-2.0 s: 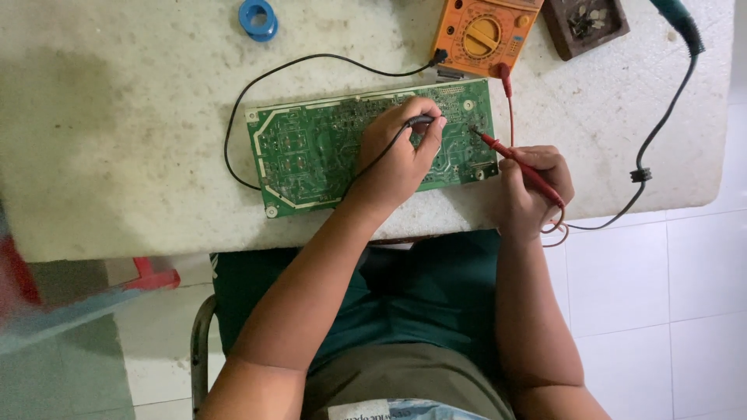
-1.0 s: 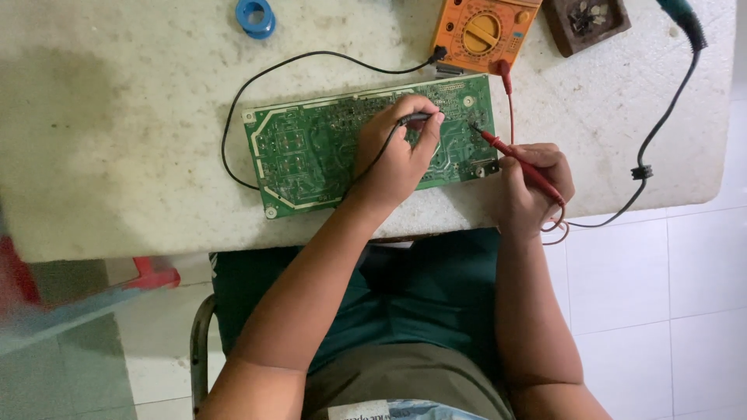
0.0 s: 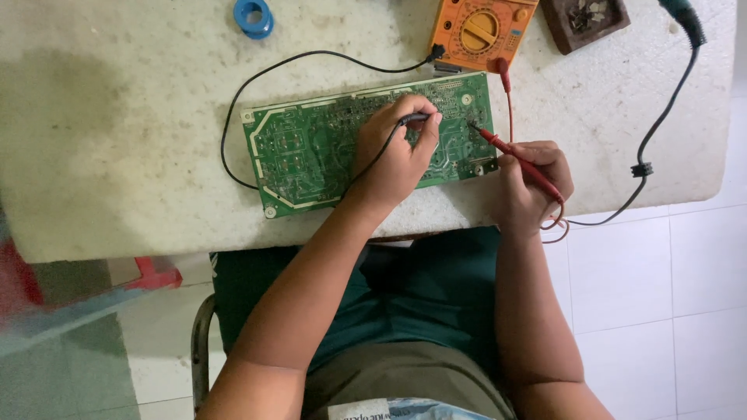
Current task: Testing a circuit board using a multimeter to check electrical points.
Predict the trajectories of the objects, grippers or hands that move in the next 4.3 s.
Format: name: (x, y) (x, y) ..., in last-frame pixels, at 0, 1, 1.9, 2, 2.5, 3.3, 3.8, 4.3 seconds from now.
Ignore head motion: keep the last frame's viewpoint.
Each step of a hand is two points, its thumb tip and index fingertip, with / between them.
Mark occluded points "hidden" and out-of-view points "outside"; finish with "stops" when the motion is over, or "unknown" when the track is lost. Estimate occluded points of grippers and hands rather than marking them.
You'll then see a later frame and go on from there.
red multimeter probe: (517, 161) (517, 160) (517, 160) (517, 160) (516, 159) (512, 155) (504, 153) (504, 153)

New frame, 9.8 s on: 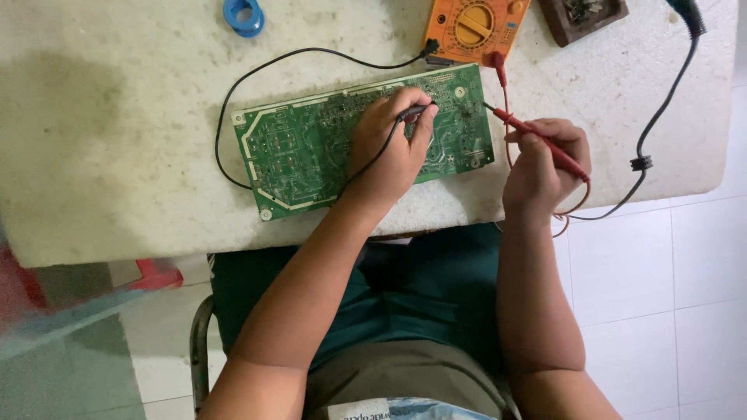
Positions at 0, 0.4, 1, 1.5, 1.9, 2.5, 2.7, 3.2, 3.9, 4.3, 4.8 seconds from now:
red multimeter probe: (537, 140) (529, 140) (525, 138) (527, 137) (527, 133) (526, 129) (525, 129) (525, 129) (525, 129) (525, 131) (531, 117)
black multimeter probe: (414, 110) (415, 109) (417, 111) (417, 110) (417, 109) (372, 93) stops
left hand: (437, 108)/(428, 105) (436, 108)/(428, 106) (438, 106)/(430, 105) (437, 108)/(430, 105) (438, 108)/(430, 107) (396, 89)/(395, 94) (399, 92)/(396, 95) stops
right hand: (525, 134)/(537, 134) (512, 134)/(529, 138) (510, 130)/(526, 135) (512, 132)/(529, 134) (514, 125)/(527, 131) (514, 129)/(525, 130) (512, 128)/(525, 129) (512, 127)/(524, 130) (511, 125)/(522, 129) (511, 129)/(522, 131) (512, 118)/(531, 117)

